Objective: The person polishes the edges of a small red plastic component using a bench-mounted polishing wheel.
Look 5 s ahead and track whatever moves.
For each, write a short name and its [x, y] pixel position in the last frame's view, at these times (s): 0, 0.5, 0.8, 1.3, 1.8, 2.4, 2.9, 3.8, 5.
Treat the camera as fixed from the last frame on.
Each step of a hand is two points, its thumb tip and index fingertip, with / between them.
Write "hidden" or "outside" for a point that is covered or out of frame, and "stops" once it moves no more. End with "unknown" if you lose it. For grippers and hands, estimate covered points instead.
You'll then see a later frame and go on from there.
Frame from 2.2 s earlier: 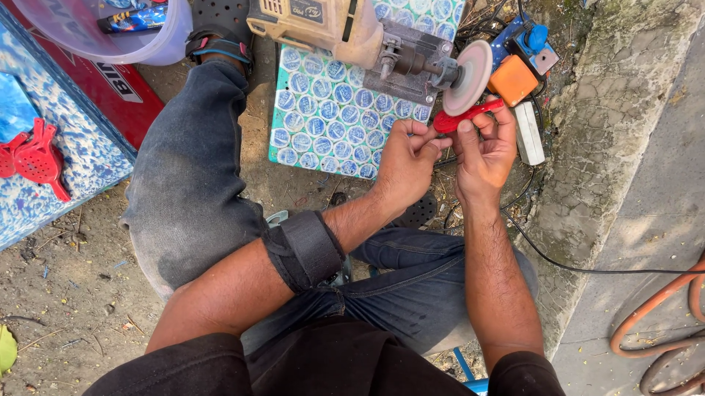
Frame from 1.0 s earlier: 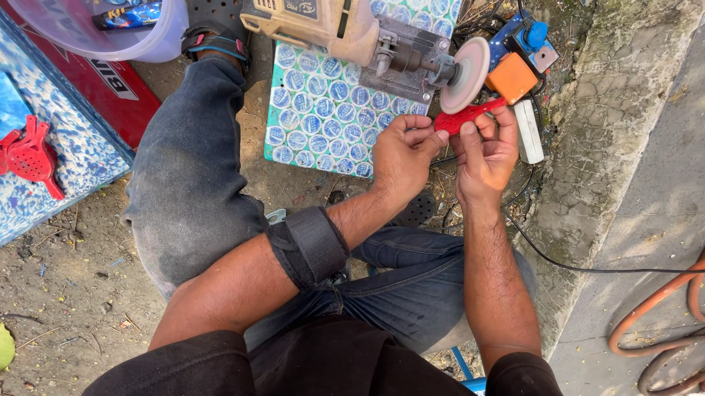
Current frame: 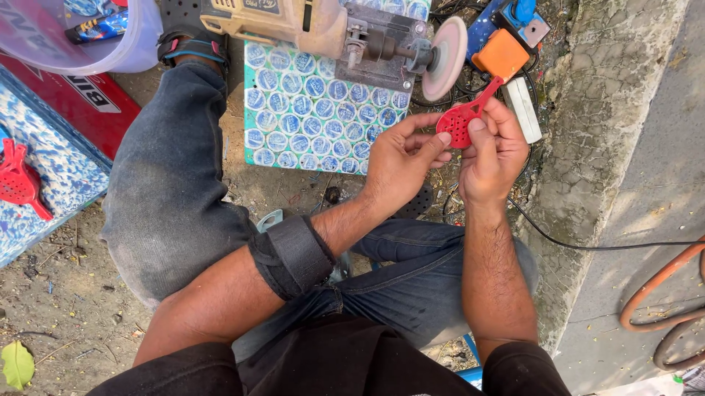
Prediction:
small red plastic perforated racket: [463, 119] [459, 114] [454, 106] [443, 109] [435, 108] [438, 107] [443, 107] [441, 110] [453, 105]
left hand: [446, 137]/[444, 119] [438, 127]/[443, 124] [435, 119]/[441, 115] [428, 118]/[434, 115] [422, 116]/[429, 115] [427, 118]/[432, 117] [434, 125]/[439, 112] [432, 134]/[440, 117] [440, 129]/[447, 109]
right hand: [478, 123]/[484, 96] [464, 142]/[483, 99] [453, 137]/[473, 94] [445, 126]/[457, 90] [440, 122]/[448, 89] [445, 114]/[446, 88] [458, 108]/[453, 89] [453, 115]/[449, 92] [467, 110]/[458, 86]

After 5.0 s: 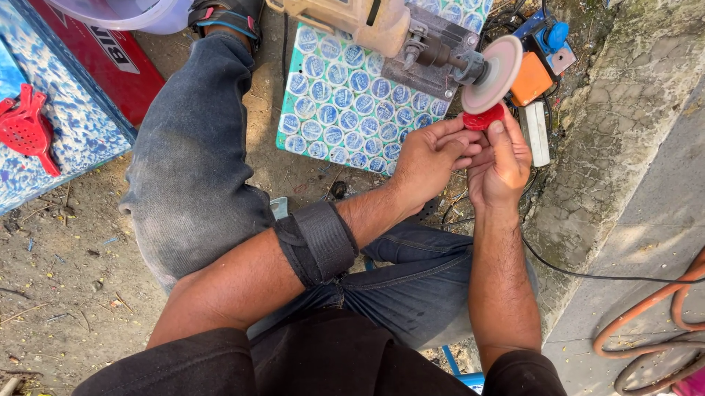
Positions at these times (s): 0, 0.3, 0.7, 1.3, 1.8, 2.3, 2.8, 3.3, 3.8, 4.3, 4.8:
left hand: [466, 139]/[474, 120] [464, 140]/[472, 118] [461, 140]/[468, 122] [463, 138]/[468, 124] [466, 143]/[472, 122] [465, 143]/[473, 118] [469, 143]/[471, 116] [463, 138]/[470, 124] [463, 131]/[458, 123] [457, 129]/[457, 114] [460, 128]/[462, 114]
right hand: [498, 124]/[491, 98] [501, 122]/[486, 98] [497, 124]/[481, 104] [497, 125]/[481, 106] [503, 125]/[485, 104] [503, 123]/[487, 102] [506, 120]/[489, 100] [499, 123]/[482, 105] [496, 135]/[491, 107] [491, 132]/[478, 115] [491, 132]/[480, 114]

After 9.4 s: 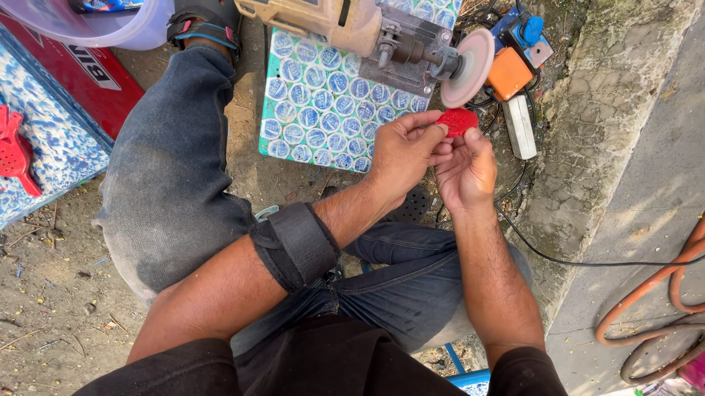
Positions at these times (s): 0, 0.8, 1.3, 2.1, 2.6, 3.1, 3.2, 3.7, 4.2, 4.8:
small red plastic perforated racket: [456, 122] [454, 124] [454, 120] [448, 129] [458, 133] [503, 184] [502, 186] [505, 156] [471, 130] [469, 124]
left hand: [443, 127]/[443, 116] [441, 130]/[441, 119] [439, 124]/[441, 115] [429, 135]/[439, 124] [440, 139]/[445, 129] [470, 188]/[469, 155] [476, 177]/[483, 131] [467, 158]/[467, 142] [447, 144]/[439, 140] [437, 141]/[432, 129]
right hand: [475, 130]/[449, 121] [474, 134]/[450, 116] [471, 129]/[453, 114] [456, 141]/[458, 107] [469, 146]/[465, 112] [532, 211]/[500, 150] [536, 212]/[495, 151] [548, 165]/[492, 141] [485, 140]/[490, 114] [477, 135]/[488, 107]

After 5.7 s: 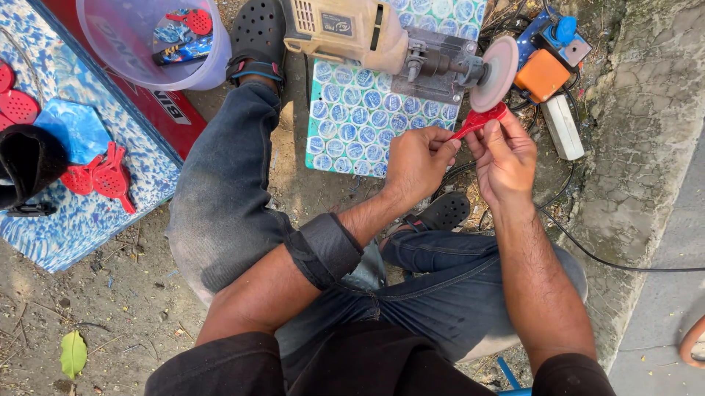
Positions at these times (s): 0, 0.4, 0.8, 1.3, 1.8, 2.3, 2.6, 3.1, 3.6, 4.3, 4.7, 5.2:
small red plastic perforated racket: [480, 119] [483, 119] [496, 111] [473, 120] [480, 118] [490, 113] [497, 108] [499, 110] [495, 111] [488, 114] [486, 114] [491, 118]
left hand: [458, 143]/[452, 141] [460, 137]/[455, 134] [465, 131]/[461, 126] [453, 142]/[449, 139] [457, 138]/[452, 133] [461, 131]/[457, 125] [461, 125]/[456, 120] [450, 132]/[444, 116] [458, 130]/[446, 115] [458, 133]/[449, 117] stops
right hand: [494, 123]/[490, 105] [499, 122]/[493, 105] [506, 116]/[504, 98] [491, 122]/[483, 107] [497, 121]/[490, 104] [502, 117]/[497, 100] [504, 117]/[511, 95] [492, 118]/[524, 95] [477, 122]/[523, 98] [468, 127]/[513, 102] [467, 128]/[512, 104] [471, 130]/[518, 108]

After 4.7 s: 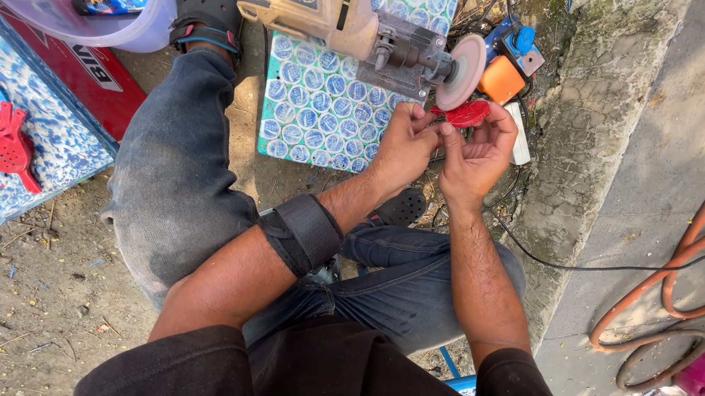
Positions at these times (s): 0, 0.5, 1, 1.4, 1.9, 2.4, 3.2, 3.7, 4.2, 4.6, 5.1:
small red plastic perforated racket: [465, 113] [470, 117] [474, 122] [474, 120] [478, 121] [465, 116] [497, 114] [481, 107] [451, 109] stops
left hand: [435, 132]/[427, 113] [437, 134]/[430, 117] [437, 139]/[428, 120] [438, 141]/[430, 120] [438, 138]/[429, 119] [434, 136]/[428, 116] [442, 129]/[438, 113] [447, 134]/[446, 126] [431, 129]/[428, 124] [439, 135]/[434, 128] [441, 129]/[436, 123]
right hand: [446, 126]/[491, 105] [452, 128]/[498, 110] [455, 132]/[502, 115] [456, 130]/[501, 114] [458, 131]/[504, 115] [447, 127]/[492, 107] [494, 129]/[529, 98] [494, 120]/[496, 90] [469, 107]/[460, 93] [476, 110]/[458, 105] [478, 105]/[462, 99]

